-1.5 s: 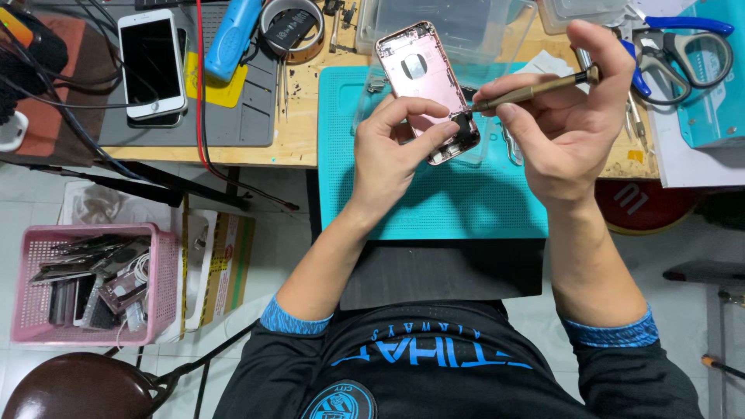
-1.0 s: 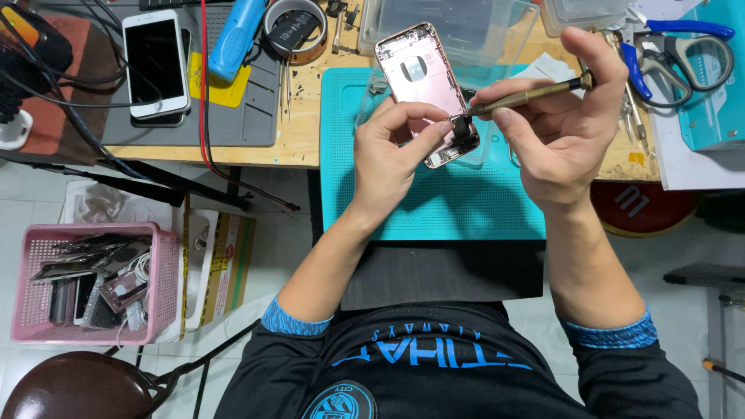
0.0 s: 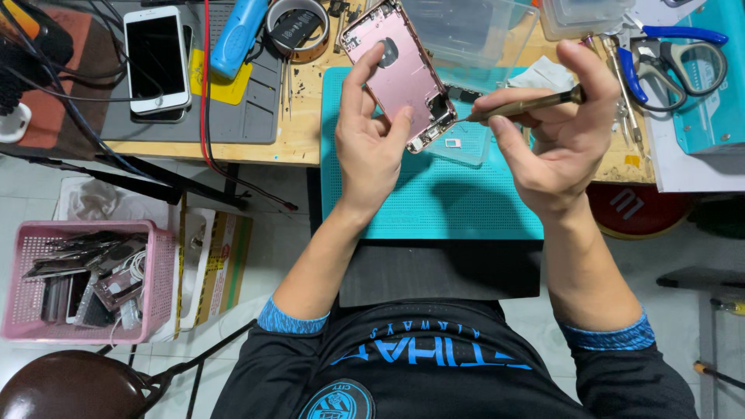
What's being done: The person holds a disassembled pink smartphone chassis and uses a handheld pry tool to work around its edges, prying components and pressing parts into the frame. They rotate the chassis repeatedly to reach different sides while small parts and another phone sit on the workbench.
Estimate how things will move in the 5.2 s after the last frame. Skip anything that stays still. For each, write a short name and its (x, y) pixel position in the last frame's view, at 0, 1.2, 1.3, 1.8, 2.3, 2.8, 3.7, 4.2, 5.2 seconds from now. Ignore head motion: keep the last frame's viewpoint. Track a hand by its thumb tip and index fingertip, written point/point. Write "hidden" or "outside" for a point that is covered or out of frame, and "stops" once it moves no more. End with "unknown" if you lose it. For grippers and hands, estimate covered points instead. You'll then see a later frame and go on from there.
pink smartphone chassis: (398, 74) (394, 68) (392, 69) (394, 70) (398, 72) (400, 73) (396, 79) (389, 78) (416, 89)
brass precision screwdriver: (521, 106) (500, 111) (504, 111) (527, 105) (546, 92) (549, 89) (512, 84) (523, 76) (529, 78)
left hand: (408, 110)/(376, 48) (410, 103)/(372, 44) (409, 105)/(372, 47) (408, 104)/(369, 45) (412, 103)/(373, 47) (412, 102)/(367, 46) (388, 102)/(377, 57) (405, 87)/(387, 49) (447, 113)/(443, 97)
right hand: (495, 117)/(566, 56) (478, 115)/(533, 58) (481, 114)/(539, 59) (501, 110)/(579, 48) (518, 100)/(608, 48) (522, 95)/(615, 43) (500, 89)/(503, 80) (512, 81)/(515, 80) (514, 82)/(518, 81)

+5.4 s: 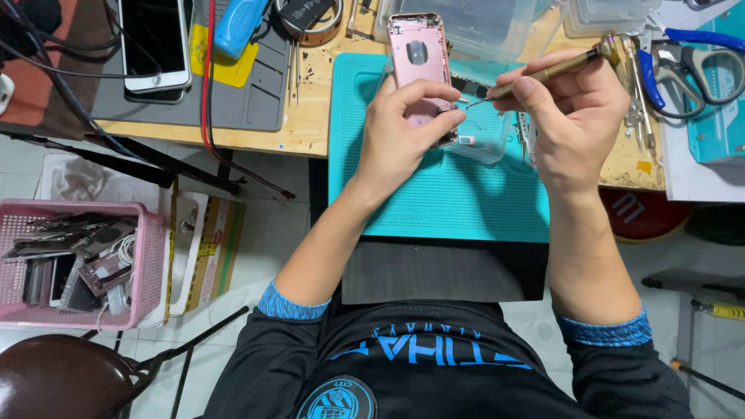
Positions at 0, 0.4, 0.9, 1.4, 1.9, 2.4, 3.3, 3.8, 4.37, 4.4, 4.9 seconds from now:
pink smartphone chassis: (423, 79) (443, 81) (441, 87) (443, 87) (443, 88) (440, 88) (485, 78) (455, 96) stops
brass precision screwdriver: (541, 74) (552, 78) (550, 88) (550, 89) (553, 91) (547, 92) (581, 94) (557, 93) (553, 95) stops
left hand: (460, 116)/(455, 98) (476, 118)/(472, 108) (473, 120)/(470, 112) (475, 120)/(470, 114) (476, 121)/(472, 113) (474, 122)/(471, 114) (467, 114)/(481, 96) (479, 125)/(478, 110) (478, 127)/(478, 118) stops
right hand: (522, 77)/(529, 76) (534, 78)/(541, 77) (535, 87)/(540, 85) (535, 89)/(541, 86) (539, 89)/(544, 89) (531, 93)/(538, 92) (567, 90)/(581, 83) (546, 90)/(554, 88) (536, 95)/(546, 95) stops

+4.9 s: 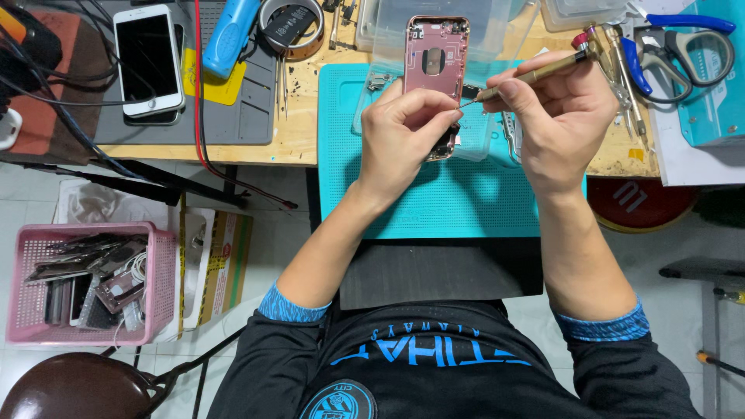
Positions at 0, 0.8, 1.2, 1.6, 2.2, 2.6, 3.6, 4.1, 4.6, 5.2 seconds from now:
pink smartphone chassis: (433, 86) (414, 83) (368, 62) (371, 47) (387, 42) (387, 40) (389, 28) (385, 29) (372, 43) (369, 47)
brass precision screwdriver: (526, 78) (544, 69) (527, 73) (515, 85) (487, 115) (482, 117) (472, 113) (466, 108) (450, 114) (448, 117)
left hand: (454, 112)/(454, 104) (417, 97)/(414, 49) (369, 66)/(365, 30) (364, 50)/outside (338, 27)/outside (347, 28)/outside (359, 39)/(408, 0) (354, 34)/outside (349, 52)/(392, 22) (344, 52)/(387, 20)
right hand: (508, 77)/(519, 76) (522, 74)/(534, 65) (507, 75)/(533, 66) (494, 87)/(522, 69) (466, 120)/(479, 112) (461, 124)/(471, 113) (452, 113)/(458, 98) (449, 108)/(454, 93) (434, 129)/(439, 106) (433, 126)/(441, 113)

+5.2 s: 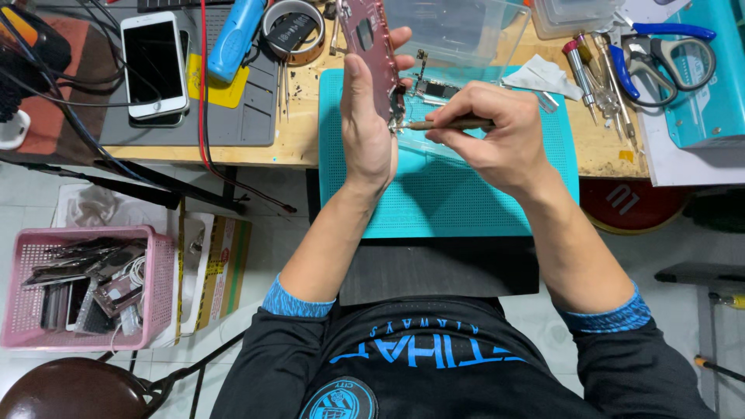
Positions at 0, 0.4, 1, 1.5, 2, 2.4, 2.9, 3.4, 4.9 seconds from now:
pink smartphone chassis: (371, 57) (371, 66) (351, 77) (354, 78) (356, 83) (348, 85) (352, 91) (344, 86) (395, 92)
brass precision screwdriver: (446, 125) (454, 114) (508, 81) (506, 90) (517, 88) (498, 94) (483, 109) (537, 77) (464, 111)
left hand: (347, 61)/(388, 33) (335, 58)/(391, 37) (317, 64)/(362, 45) (359, 89)/(321, 36) (358, 106)/(313, 33) (357, 114)/(357, 53) (363, 117)/(374, 75) (356, 114)/(364, 69) (423, 117)/(423, 101)
right hand: (431, 133)/(439, 120) (435, 125)/(454, 88) (492, 84)/(518, 52) (489, 97)/(493, 84) (499, 92)/(504, 93) (486, 98)/(487, 95) (473, 99)/(466, 110) (543, 62)/(527, 77) (444, 120)/(441, 118)

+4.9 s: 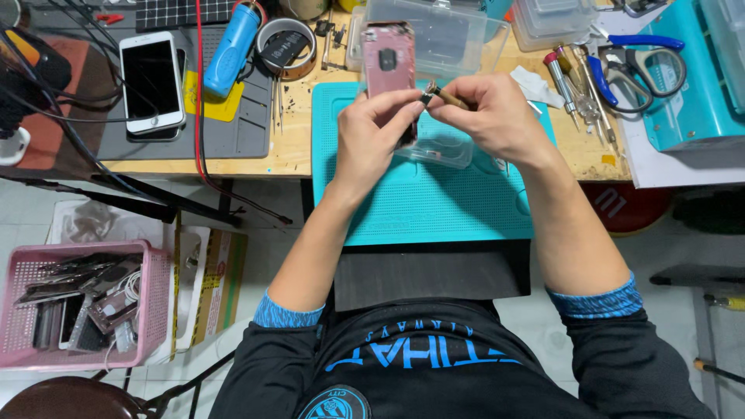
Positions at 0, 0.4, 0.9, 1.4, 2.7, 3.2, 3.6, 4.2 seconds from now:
pink smartphone chassis: (390, 84) (397, 94) (406, 98) (375, 90) (398, 84) (384, 77) (375, 76) (356, 49)
brass precision screwdriver: (454, 102) (447, 105) (451, 102) (454, 105) (454, 88) (488, 75) (495, 77) (449, 71)
small thin black phone part: hidden hidden (434, 124) (408, 103) (431, 96) (443, 78) (449, 92) hidden
left hand: (416, 107)/(416, 92) (413, 109)/(418, 104) (420, 115)/(428, 109) (393, 100)/(399, 93) (420, 102)/(422, 92) (387, 81)/(389, 47) (379, 117)/(332, 39) (379, 61)/(329, 26)
right hand: (435, 110)/(433, 110) (426, 116)/(424, 115) (438, 111)/(444, 120) (434, 116)/(437, 116) (449, 95)/(448, 106) (463, 88)/(463, 89) (465, 101)/(471, 91) (419, 81)/(421, 75)

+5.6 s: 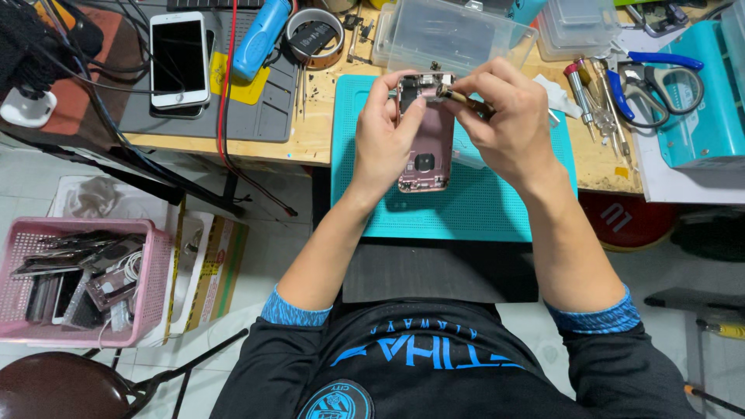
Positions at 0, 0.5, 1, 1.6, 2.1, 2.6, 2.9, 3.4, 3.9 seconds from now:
pink smartphone chassis: (425, 133) (422, 142) (421, 143) stops
left hand: (421, 101)/(415, 75) (409, 102)/(412, 77) (411, 112)/(411, 80) (417, 107)/(415, 82) (411, 107)/(408, 83) (413, 108)/(409, 84) (414, 108)/(412, 88) (418, 109)/(415, 92) (417, 110)/(417, 104)
right hand: (450, 104)/(460, 93) (446, 109)/(453, 93) (445, 111)/(450, 97) (444, 113)/(448, 100) (457, 105)/(454, 94) (450, 115)/(450, 98) (441, 112)/(444, 100) stops

